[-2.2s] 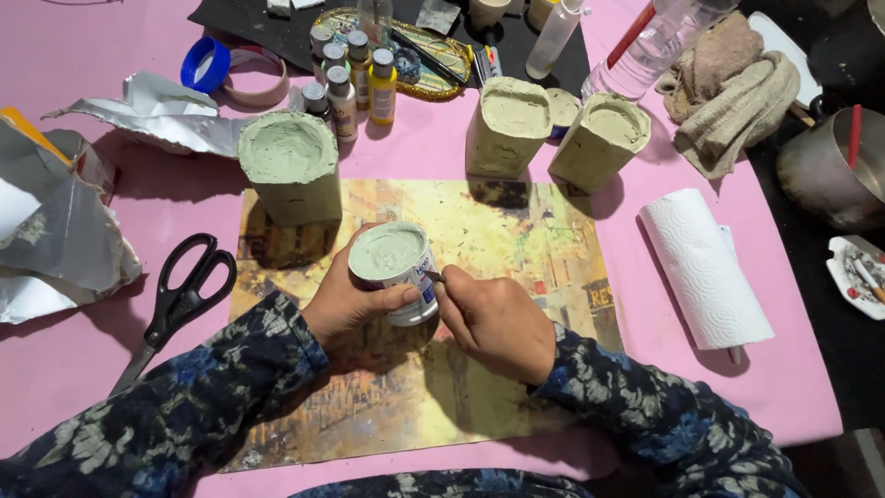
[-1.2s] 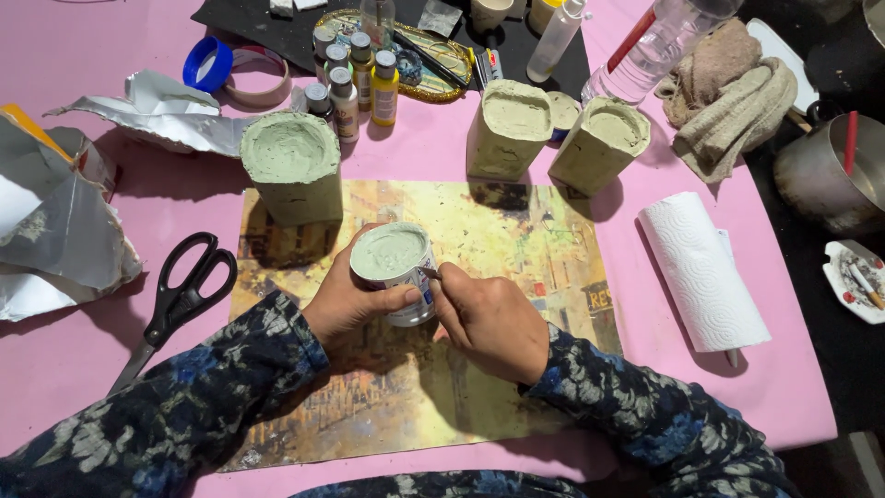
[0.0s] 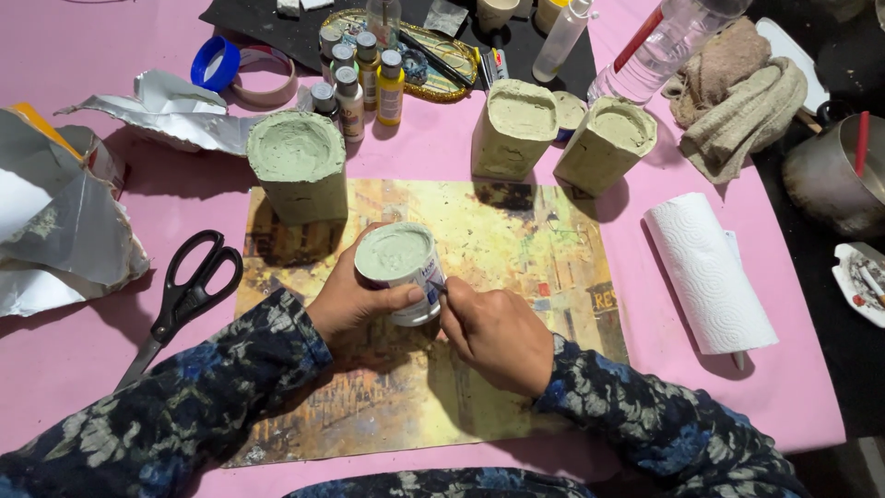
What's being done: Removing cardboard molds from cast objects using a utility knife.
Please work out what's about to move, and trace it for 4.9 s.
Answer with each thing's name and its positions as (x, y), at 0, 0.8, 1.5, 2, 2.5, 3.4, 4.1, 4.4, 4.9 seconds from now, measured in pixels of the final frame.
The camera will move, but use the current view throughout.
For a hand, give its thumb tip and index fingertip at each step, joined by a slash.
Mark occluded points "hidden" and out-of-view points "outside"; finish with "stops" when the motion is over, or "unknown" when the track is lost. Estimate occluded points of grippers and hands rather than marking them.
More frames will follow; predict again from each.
red utility knife: (441, 288) (461, 289) (440, 279) (439, 281) (438, 280) (440, 288) (441, 289) (442, 295) (448, 302)
right hand: (440, 307)/(452, 300) (464, 307)/(473, 305) (440, 295)/(452, 299) (439, 296)/(449, 299) (438, 295)/(448, 297) (439, 303)/(453, 304) (440, 304)/(445, 302) (442, 310)/(445, 308) (451, 323)/(459, 318)

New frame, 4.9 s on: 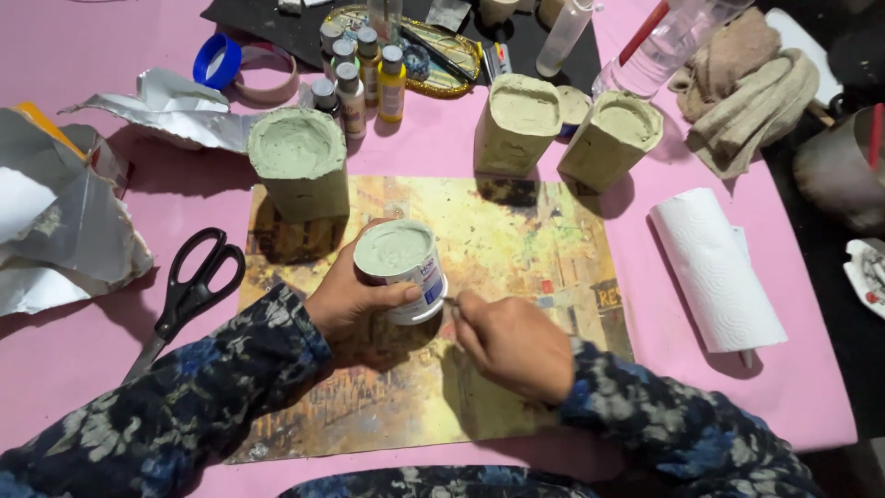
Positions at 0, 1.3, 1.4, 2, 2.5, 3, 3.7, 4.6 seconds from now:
red utility knife: (451, 300) (441, 291) (443, 292) (452, 304) (441, 286) stops
right hand: (454, 321)/(462, 316) (441, 307)/(445, 305) (443, 309)/(450, 307) (454, 324)/(468, 322) (442, 301)/(455, 303) stops

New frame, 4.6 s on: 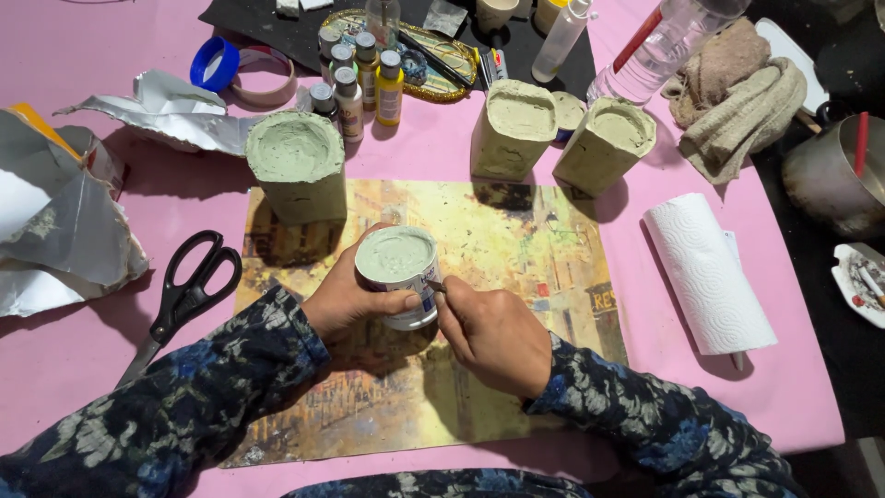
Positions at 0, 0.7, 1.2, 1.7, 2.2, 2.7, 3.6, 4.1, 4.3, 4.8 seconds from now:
red utility knife: (437, 286) (437, 287) (439, 293) (438, 303) (442, 309) (435, 284) (440, 311) (439, 282) (434, 282) (431, 282)
right hand: (436, 302)/(451, 301) (436, 303)/(450, 304) (436, 311)/(446, 302) (436, 318)/(445, 315) (445, 326)/(460, 326) (433, 301)/(443, 301) (440, 329)/(450, 324) (434, 297)/(449, 303) (432, 298)/(445, 301) (430, 296)/(437, 296)

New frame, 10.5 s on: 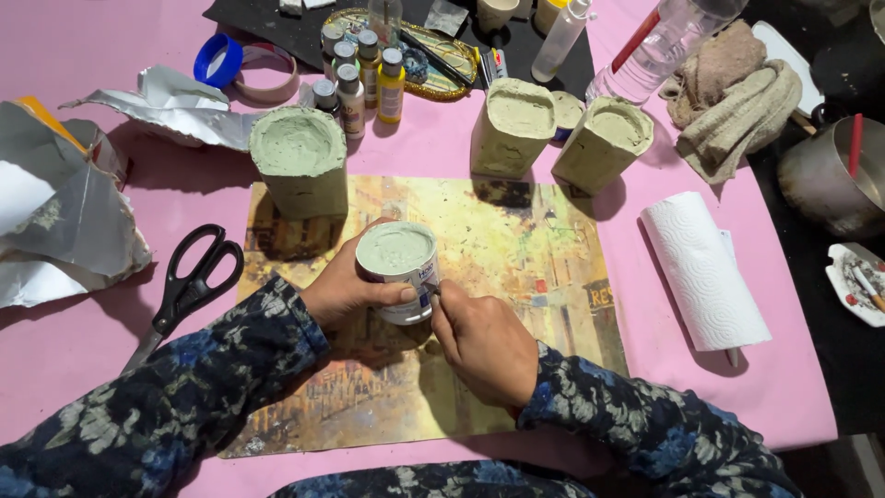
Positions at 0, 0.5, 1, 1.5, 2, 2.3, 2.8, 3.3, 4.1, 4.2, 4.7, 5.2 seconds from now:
red utility knife: (434, 289) (437, 307) (491, 221) (538, 263) stops
left hand: (409, 296)/(412, 233) (400, 282)/(405, 224) (399, 284)/(405, 225) (424, 312)/(408, 227) (429, 318)/(412, 231) (431, 316)/(413, 232) (434, 321)/(416, 235) (433, 325)/(420, 237) (429, 315)/(413, 233) (428, 315)/(413, 233) (431, 323)/(417, 234) (424, 310)/(410, 225)
right hand: (433, 308)/(445, 307) (437, 324)/(451, 327) (489, 236)/(506, 235) (438, 291)/(434, 270) (442, 291)/(447, 276) (442, 291)/(447, 276) (441, 299)/(451, 282) (446, 296)/(446, 283) (442, 292)/(448, 275) (443, 287)/(451, 273) (450, 294)/(450, 279) (440, 280)/(444, 261)

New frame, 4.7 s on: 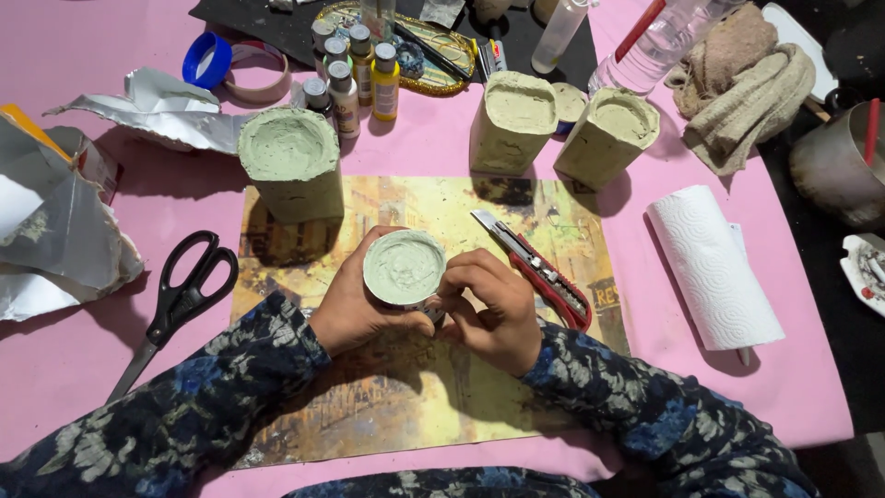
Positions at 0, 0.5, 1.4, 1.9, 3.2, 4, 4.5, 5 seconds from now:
white plastic cup with pale green cast: (405, 273) (401, 268) (402, 269) (399, 268) (436, 285) (433, 289) (444, 272) (450, 266)
left hand: (429, 328)/(413, 239) (422, 315)/(406, 230) (425, 322)/(411, 236) (418, 320)/(405, 234) (407, 328)/(416, 299) (396, 319)/(420, 287) (411, 302)/(390, 308) (419, 302)/(423, 315)
right hand: (447, 300)/(446, 285) (437, 286)/(440, 266) (438, 296)/(440, 278) (434, 298)/(440, 284) (417, 337)/(439, 248) (419, 340)/(437, 254) (413, 325)/(464, 230) (425, 305)/(471, 222)

